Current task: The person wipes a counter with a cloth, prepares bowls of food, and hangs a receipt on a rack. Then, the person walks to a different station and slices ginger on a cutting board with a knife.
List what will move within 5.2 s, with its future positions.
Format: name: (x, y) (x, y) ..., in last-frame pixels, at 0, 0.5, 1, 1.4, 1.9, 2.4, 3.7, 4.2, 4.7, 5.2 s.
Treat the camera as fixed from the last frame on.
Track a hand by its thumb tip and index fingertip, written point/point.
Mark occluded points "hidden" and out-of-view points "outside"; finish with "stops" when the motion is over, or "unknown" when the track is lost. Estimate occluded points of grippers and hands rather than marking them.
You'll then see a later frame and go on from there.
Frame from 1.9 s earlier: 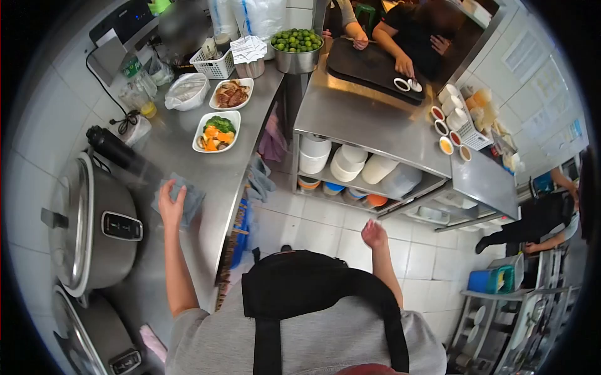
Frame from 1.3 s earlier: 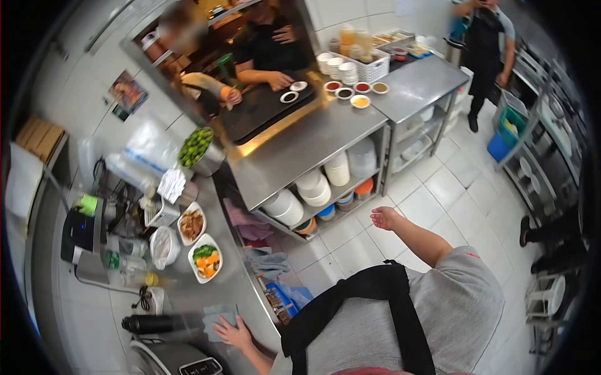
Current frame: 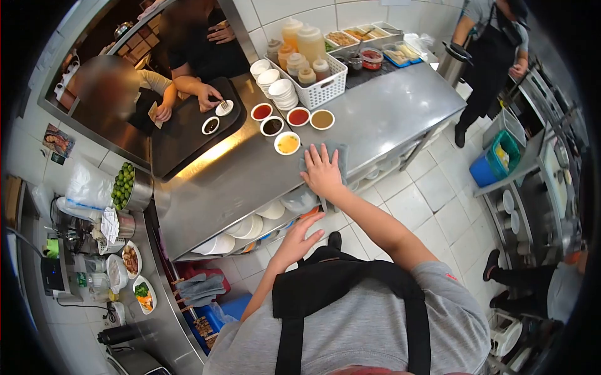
gray-blue cloth: (327, 166) (365, 128) (418, 86) (452, 101) (391, 146) (418, 117) (324, 282) (301, 333) (160, 320) outside
left hand: (323, 230)/(323, 212) (333, 196)/(328, 181) (385, 169)/(376, 160) (396, 167)/(388, 155) (371, 248)/(363, 230) (337, 302)/(325, 291) (345, 331)/(327, 328) outside/(304, 374) outside outside
right hand: (303, 170)/(308, 148) (363, 130)/(353, 116) (414, 81)/(411, 71) (449, 88)/(457, 91) (393, 132)/(415, 138) (416, 103)/(423, 94) (320, 289)/(310, 286) (282, 342)/(288, 347) (167, 324)/(158, 332) outside

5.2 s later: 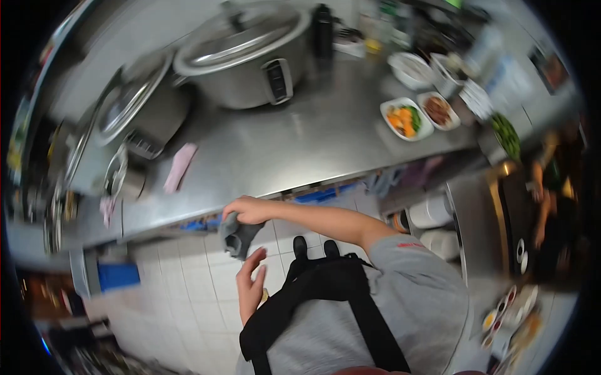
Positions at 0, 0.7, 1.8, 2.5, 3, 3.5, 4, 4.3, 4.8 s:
gray-blue cloth: (239, 234) (443, 191) (414, 107) (440, 115) stops
square white bowl of vegetables: (406, 119) (406, 119) (391, 131) (395, 124) (408, 123) stops
square white bowl of roast meat: (439, 111) (439, 111) (439, 111) (373, 90) (386, 90) stops
left hand: (264, 264)/(261, 248) (334, 127)/(339, 125) (368, 117)/(361, 102) (354, 88)/(351, 81) (378, 97)/(366, 91) (383, 111)/(374, 98) (436, 194)/(447, 212) (447, 256)/(439, 274) (462, 238)/(462, 240)
right hand: (242, 214)/(225, 217) (444, 164)/(444, 171) (406, 84)/(408, 84) (413, 139)/(411, 125) (430, 131)/(430, 120) (460, 144)/(465, 140) (401, 214)/(425, 190) (433, 286)/(452, 290) (437, 278)/(442, 273)

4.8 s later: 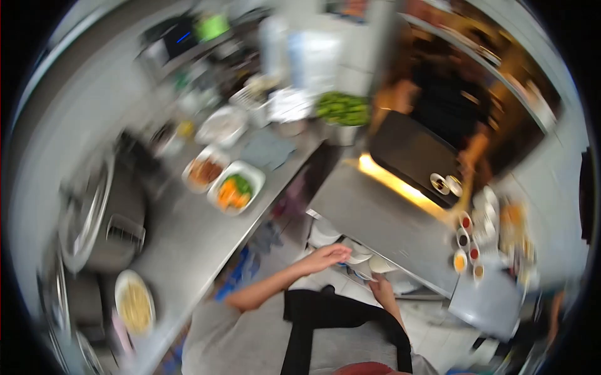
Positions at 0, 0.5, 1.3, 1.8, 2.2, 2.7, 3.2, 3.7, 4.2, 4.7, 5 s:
large round bowl of fried rice: (134, 304) (134, 304) (162, 282) (174, 261) (174, 261) (174, 261) (174, 261) (174, 261) (174, 257) (183, 242) (184, 241)
white rice paddle: hidden hidden hidden hidden (96, 366) (85, 358) (82, 341) (284, 307) (274, 254) (263, 246) (179, 237)
left hand: (345, 253)/(351, 250) (188, 289)/(188, 284) (166, 306)/(164, 301) (149, 325)/(159, 321) (102, 363)/(98, 362) (76, 360)/(76, 358) (84, 361)/(79, 353) (211, 316)/(207, 300) (174, 282)/(170, 276) (162, 260)/(155, 248) (162, 248)/(152, 234)
right hand: (370, 282)/(373, 273) (308, 262)/(299, 253) (215, 279)/(210, 268) (215, 273)/(213, 266) (269, 268)/(269, 264) (208, 307)/(209, 299) (173, 333)/(174, 327) (267, 305)/(260, 301) (287, 271)/(287, 269) (278, 264)/(277, 249) (203, 247)/(190, 225)

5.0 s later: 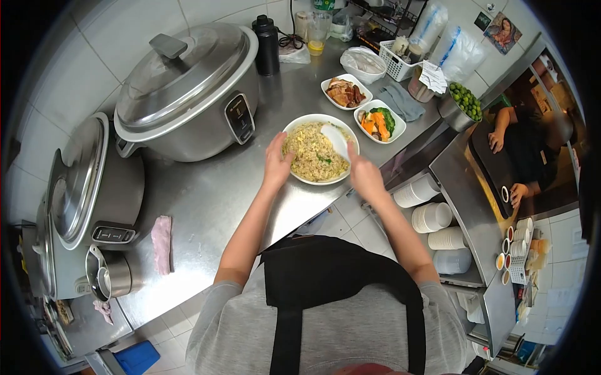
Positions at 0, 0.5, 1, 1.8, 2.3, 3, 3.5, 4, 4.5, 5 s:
white rice paddle: (336, 142) (319, 150) (320, 120) (337, 142) (345, 146) (162, 172) (99, 256) hidden hidden hidden
left hand: (289, 149)/(281, 129) (289, 152)/(287, 135) (281, 141)/(279, 128) (279, 141)/(280, 132) (276, 157)/(270, 144) (205, 198)/(199, 189) (98, 262)/(98, 264) unknown
right hand: (357, 162)/(355, 134) (347, 172)/(333, 144) (347, 135)/(332, 113) (367, 163)/(351, 140) (363, 177)/(358, 148) (286, 192)/(279, 166) (326, 173)/(322, 154) unknown

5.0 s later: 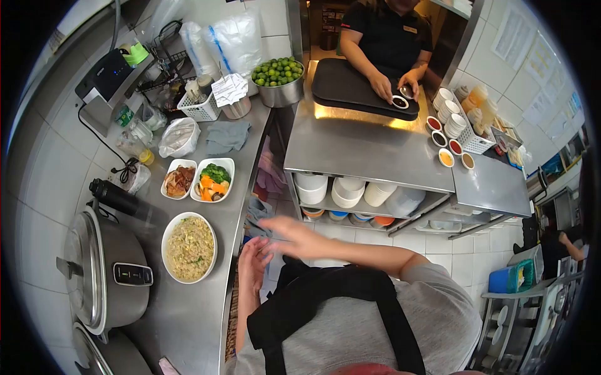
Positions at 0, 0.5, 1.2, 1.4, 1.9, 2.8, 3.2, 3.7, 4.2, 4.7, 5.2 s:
large round bowl of fried rice: (189, 247) (189, 247) (187, 244) (186, 238) (183, 222) stops
left hand: (255, 246)/(259, 234) (219, 204)/(241, 192) (202, 270)/(218, 267) (198, 262)/(212, 259) (232, 202)/(246, 206) (246, 160)/(247, 158) unknown
right hand: (274, 247)/(262, 221) (247, 197)/(239, 177) (232, 163)/(227, 156) (233, 163)/(228, 156) (266, 76)/(260, 75) outside unknown

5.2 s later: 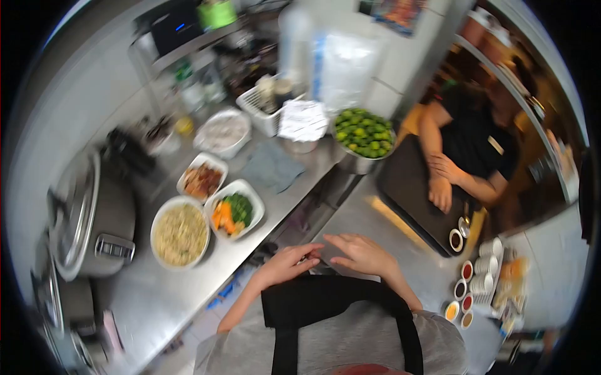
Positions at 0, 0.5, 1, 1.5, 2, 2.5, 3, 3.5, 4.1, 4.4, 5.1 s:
square white bowl of vegetables: (234, 211) (234, 211) (234, 211) (234, 211) (234, 211) (234, 211) (234, 211) (264, 221) (430, 160) (429, 157) (430, 151)
square white bowl of roast meat: (202, 178) (202, 178) (202, 178) (202, 178) (202, 178) (202, 178) (202, 178) (203, 189) (396, 199) (411, 182) (410, 178)
large round bowl of fried rice: (180, 232) (180, 232) (181, 233) (180, 249) (279, 264) (398, 271) (404, 264) stops
left hand: (317, 260)/(322, 244) (277, 275)/(275, 260) (176, 263)/(176, 259) (176, 276)/(169, 263) (252, 294)/(246, 271) (369, 279)/(368, 260) (187, 205)/(186, 201) (198, 199)/(191, 193) (371, 201)/(375, 190) (393, 180)/(395, 173) (356, 204)/(360, 191)
right hand: (332, 261)/(327, 237) (301, 262)/(291, 240) (275, 250)/(276, 229) (262, 275)/(264, 253) (317, 291)/(318, 272) (404, 298)/(407, 288) (342, 244)/(343, 229) (295, 220)/(288, 205) (438, 172)/(437, 166) (442, 165)/(441, 169) unknown

